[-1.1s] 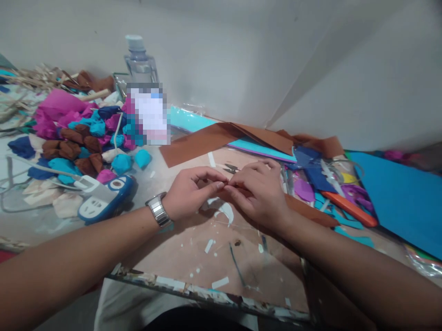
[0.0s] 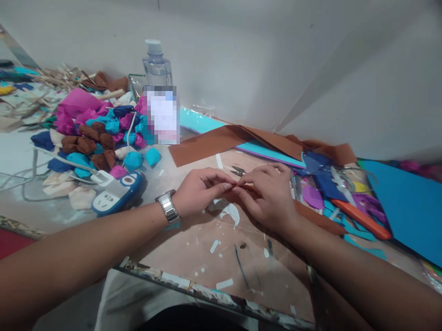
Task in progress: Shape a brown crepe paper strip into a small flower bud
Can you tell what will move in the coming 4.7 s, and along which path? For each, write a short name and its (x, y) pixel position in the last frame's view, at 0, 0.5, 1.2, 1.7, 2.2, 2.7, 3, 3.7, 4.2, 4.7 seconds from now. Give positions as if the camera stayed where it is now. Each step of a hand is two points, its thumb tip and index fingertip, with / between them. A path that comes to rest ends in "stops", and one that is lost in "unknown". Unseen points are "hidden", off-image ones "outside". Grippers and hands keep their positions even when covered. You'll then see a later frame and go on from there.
left hand: (234, 184)/(237, 184) (237, 191)/(242, 186) (235, 182)/(235, 182) (237, 186)/(230, 178) (236, 193)/(234, 183) (222, 195)/(232, 181) (228, 190)/(234, 173) (237, 187)/(235, 179) (235, 180)/(232, 179) (236, 186)/(235, 184)
right hand: (237, 187)/(240, 186) (235, 187)/(241, 187) (236, 186)/(238, 187) (237, 188)/(230, 185) (240, 184)/(239, 182) (240, 184)/(238, 181) (234, 188)/(233, 186) (233, 191)/(233, 187) (233, 190)/(236, 186) (236, 188)/(239, 187)

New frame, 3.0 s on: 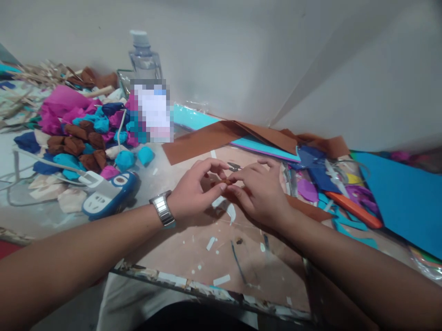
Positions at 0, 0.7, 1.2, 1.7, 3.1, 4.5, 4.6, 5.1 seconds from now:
left hand: (223, 187)/(228, 169) (231, 184)/(229, 175) (229, 176)/(226, 175) (230, 182)/(230, 181) (228, 185)/(231, 180) (227, 184)/(234, 180) (227, 184)/(235, 180) (227, 180)/(231, 176)

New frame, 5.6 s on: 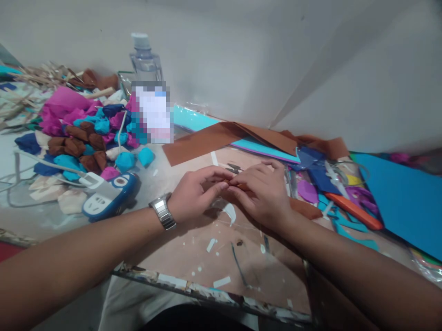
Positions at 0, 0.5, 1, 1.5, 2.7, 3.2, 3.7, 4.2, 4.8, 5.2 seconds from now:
left hand: (230, 185)/(235, 177) (229, 188)/(232, 180) (226, 185)/(236, 174) (224, 186)/(239, 169) (222, 198)/(236, 175) (225, 191)/(233, 173) (228, 189)/(232, 170) (225, 180)/(229, 171) (227, 182)/(230, 177) (230, 185)/(231, 177)

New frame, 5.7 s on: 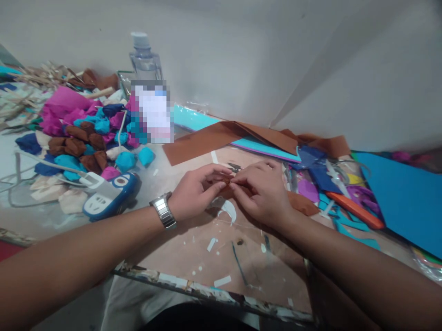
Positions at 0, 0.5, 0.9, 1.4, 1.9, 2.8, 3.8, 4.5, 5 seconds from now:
left hand: (229, 185)/(234, 174) (228, 182)/(233, 172) (228, 183)/(236, 173) (226, 187)/(240, 165) (229, 188)/(235, 166) (226, 184)/(233, 171) (224, 181)/(234, 172) (228, 188)/(239, 173) (227, 187)/(239, 167)
right hand: (233, 184)/(234, 185) (232, 184)/(231, 182) (233, 184)/(233, 184) (230, 186)/(229, 179) (233, 183)/(229, 181) (232, 184)/(234, 184) (233, 183)/(232, 184) (231, 184)/(233, 185) (229, 186)/(223, 179)

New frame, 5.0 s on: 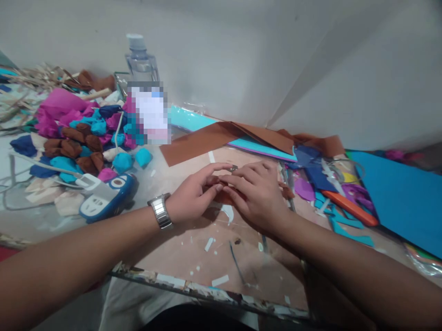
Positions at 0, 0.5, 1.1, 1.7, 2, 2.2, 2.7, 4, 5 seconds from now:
left hand: (224, 188)/(236, 167) (226, 194)/(237, 170) (213, 194)/(232, 176) (225, 190)/(230, 171) (224, 185)/(228, 170) (220, 180)/(224, 168) (221, 180)/(226, 180) (225, 184)/(230, 180) (226, 183)/(230, 169)
right hand: (226, 186)/(220, 179) (230, 185)/(224, 184) (235, 180)/(231, 175) (229, 186)/(223, 183) (227, 186)/(224, 182) (226, 187)/(229, 180) (229, 184)/(230, 186) (228, 185)/(231, 185) (231, 182)/(228, 180)

